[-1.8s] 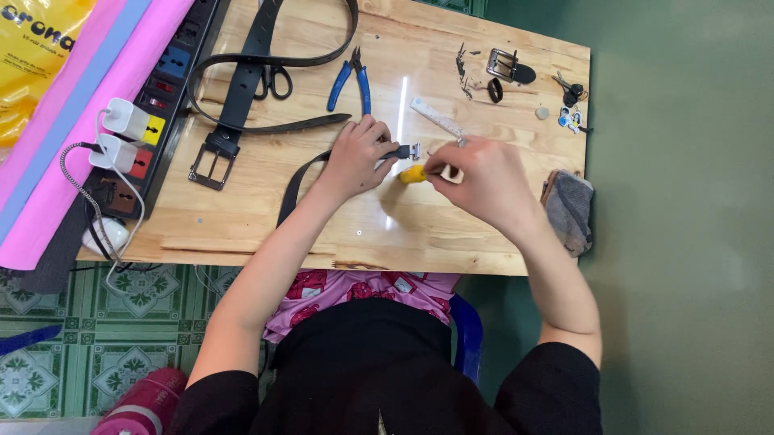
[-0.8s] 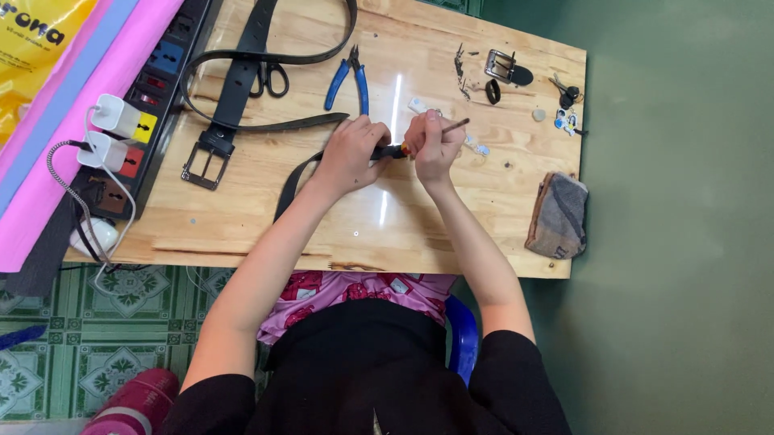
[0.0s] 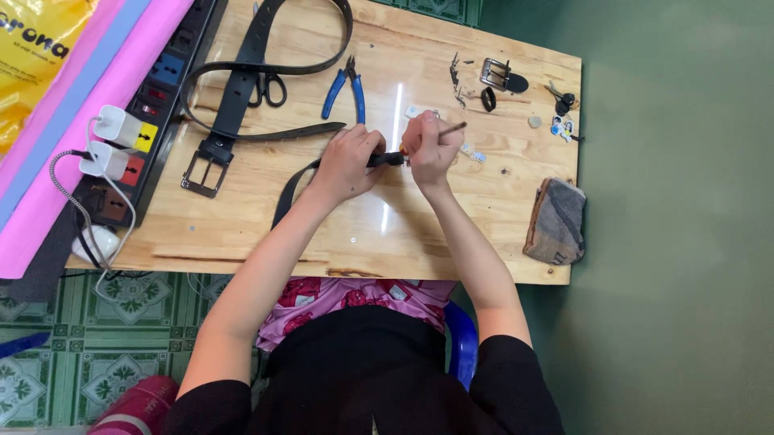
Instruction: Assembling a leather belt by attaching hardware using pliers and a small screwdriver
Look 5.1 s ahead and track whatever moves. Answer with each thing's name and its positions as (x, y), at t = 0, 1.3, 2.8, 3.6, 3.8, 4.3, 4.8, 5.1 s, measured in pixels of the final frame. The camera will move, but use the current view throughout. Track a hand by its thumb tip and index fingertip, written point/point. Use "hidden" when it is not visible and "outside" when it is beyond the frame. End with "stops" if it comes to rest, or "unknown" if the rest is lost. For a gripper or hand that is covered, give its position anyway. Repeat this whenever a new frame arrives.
yellow and red screwdriver: (431, 139) (421, 138) (435, 138) (441, 136) (424, 134) (434, 135) (496, 139) (483, 145)
black leather strap with metal end clamp: (310, 167) (312, 165) (311, 165) (312, 164) (312, 164) (311, 167) (325, 177) (339, 192)
left hand: (383, 168)/(380, 152) (387, 169)/(388, 151) (389, 170)/(379, 149) (387, 166)/(377, 152) (385, 168)/(376, 151) (385, 169)/(378, 155) (409, 142)/(410, 128) (426, 148)/(423, 134)
right hand: (431, 113)/(415, 155) (418, 113)/(407, 153) (430, 111)/(414, 155) (439, 107)/(415, 149) (418, 109)/(402, 151) (431, 110)/(408, 152) (490, 125)/(501, 117) (482, 129)/(496, 117)

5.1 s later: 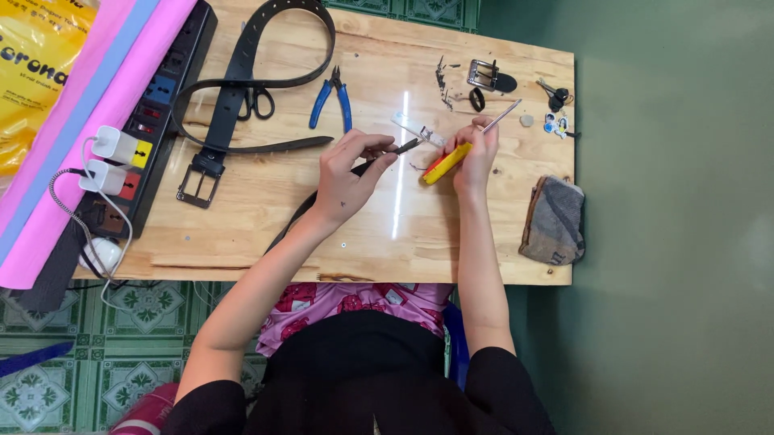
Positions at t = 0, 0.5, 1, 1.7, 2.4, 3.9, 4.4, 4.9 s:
yellow and red screwdriver: (466, 147) (474, 144) (496, 140) (502, 152) stops
black leather strap with metal end clamp: (312, 199) (311, 199) (312, 198) (305, 196) (306, 199) (335, 216) stops
left hand: (397, 153)/(392, 140) (396, 156)/(392, 146) (395, 156)/(391, 146) (385, 150)/(385, 146) (387, 161)/(385, 159) (381, 171)/(384, 164) stops
right hand: (464, 131)/(478, 119) (477, 135)/(496, 108) (483, 141)/(493, 125) (491, 146)/(502, 134) (404, 150)/(405, 140) (394, 159)/(392, 150) (392, 164)/(395, 156) (392, 165)/(393, 160)

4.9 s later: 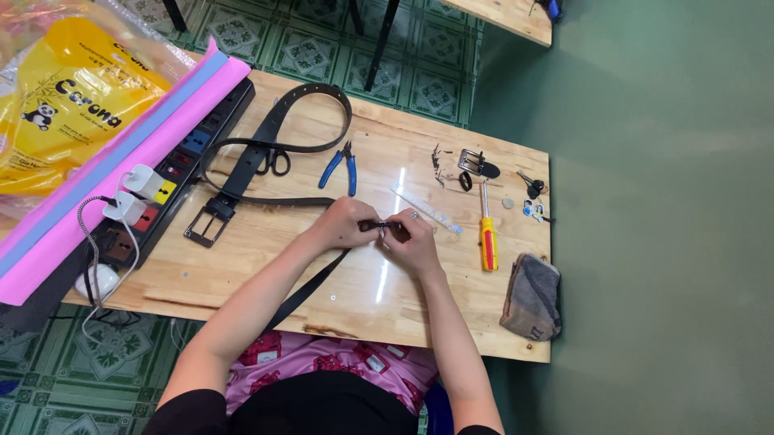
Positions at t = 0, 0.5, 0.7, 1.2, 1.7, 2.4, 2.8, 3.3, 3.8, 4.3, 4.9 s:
blue-handled pliers: (342, 164) (342, 164) (342, 164) (342, 164) (342, 164) (342, 164) (342, 164) (351, 170) (351, 163) (408, 205) (409, 224)
black leather strap with metal end clamp: (330, 266) (331, 267) (333, 266) (335, 265) (337, 240) (337, 267) (331, 271) (308, 250) (311, 239) (323, 238) (336, 241)
left hand: (380, 231)/(381, 225) (380, 227)/(379, 223) (380, 227)/(379, 222) (384, 221)/(387, 216) (367, 189)/(373, 192) (388, 219)/(391, 214) (388, 212)/(388, 208) (331, 164)/(333, 160) (338, 164)/(342, 156) (362, 178)/(361, 165) (379, 200)/(379, 184)
right hand: (386, 227)/(387, 223) (385, 224)/(385, 215) (384, 226)/(383, 217) (399, 218)/(396, 207) (433, 202)/(427, 202) (432, 215)/(451, 186) (419, 211)/(414, 208) (345, 169)/(359, 174) (342, 172)/(355, 167) (415, 217)/(406, 186) (404, 220)/(405, 194)

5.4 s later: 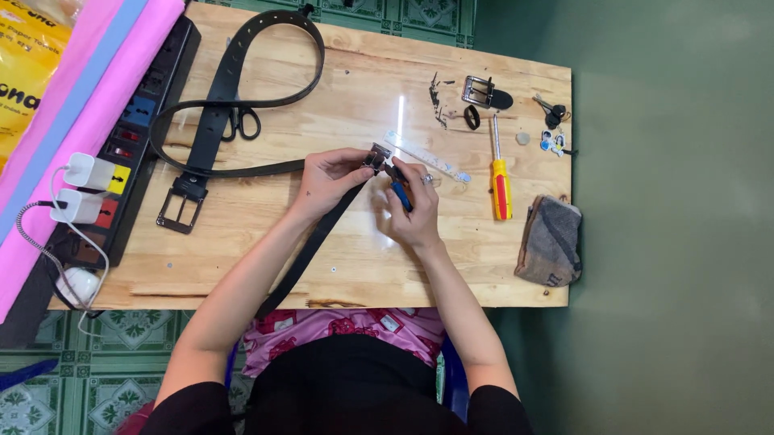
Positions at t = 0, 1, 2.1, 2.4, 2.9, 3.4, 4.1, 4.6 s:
right hand: (390, 187)/(393, 158) (387, 189)/(390, 161) (383, 187)/(391, 174) (383, 188)/(394, 177) (388, 184)/(392, 162) (387, 189)/(389, 166) (396, 184)/(399, 167) (393, 188)/(393, 166)

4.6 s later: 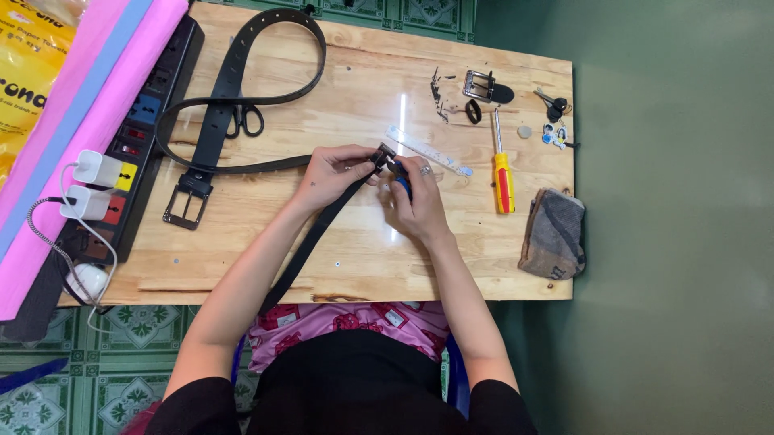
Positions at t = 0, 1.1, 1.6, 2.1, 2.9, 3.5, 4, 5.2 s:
black leather strap with metal end clamp: (322, 225) (317, 221) (327, 227) (329, 225) (339, 226) stops
left hand: (372, 165)/(376, 150) (364, 149)/(376, 145) (357, 162)/(358, 142) (378, 163)/(372, 143) (382, 167)/(367, 164) (382, 170)/(369, 166) (382, 171)/(370, 165) (382, 171)/(371, 151)

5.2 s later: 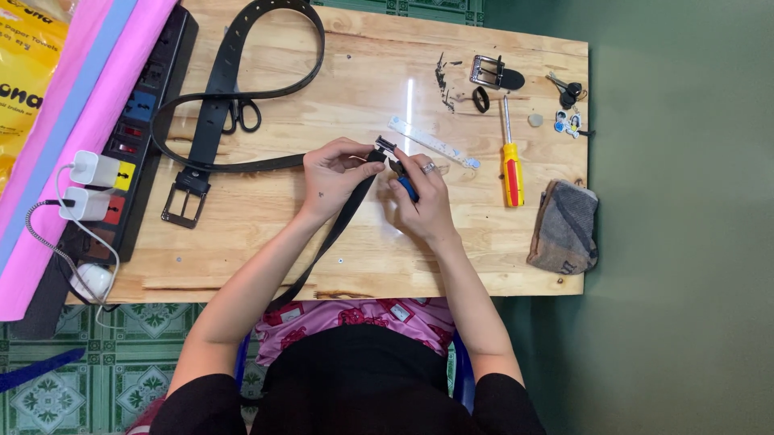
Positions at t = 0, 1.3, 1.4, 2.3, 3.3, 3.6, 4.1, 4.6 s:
right hand: (394, 179)/(395, 151) (394, 182)/(392, 163) (394, 181)/(395, 164) (393, 179)/(389, 157) (393, 180)/(391, 160) (395, 182)/(392, 165) (408, 173)/(409, 154) (395, 180)/(399, 159)

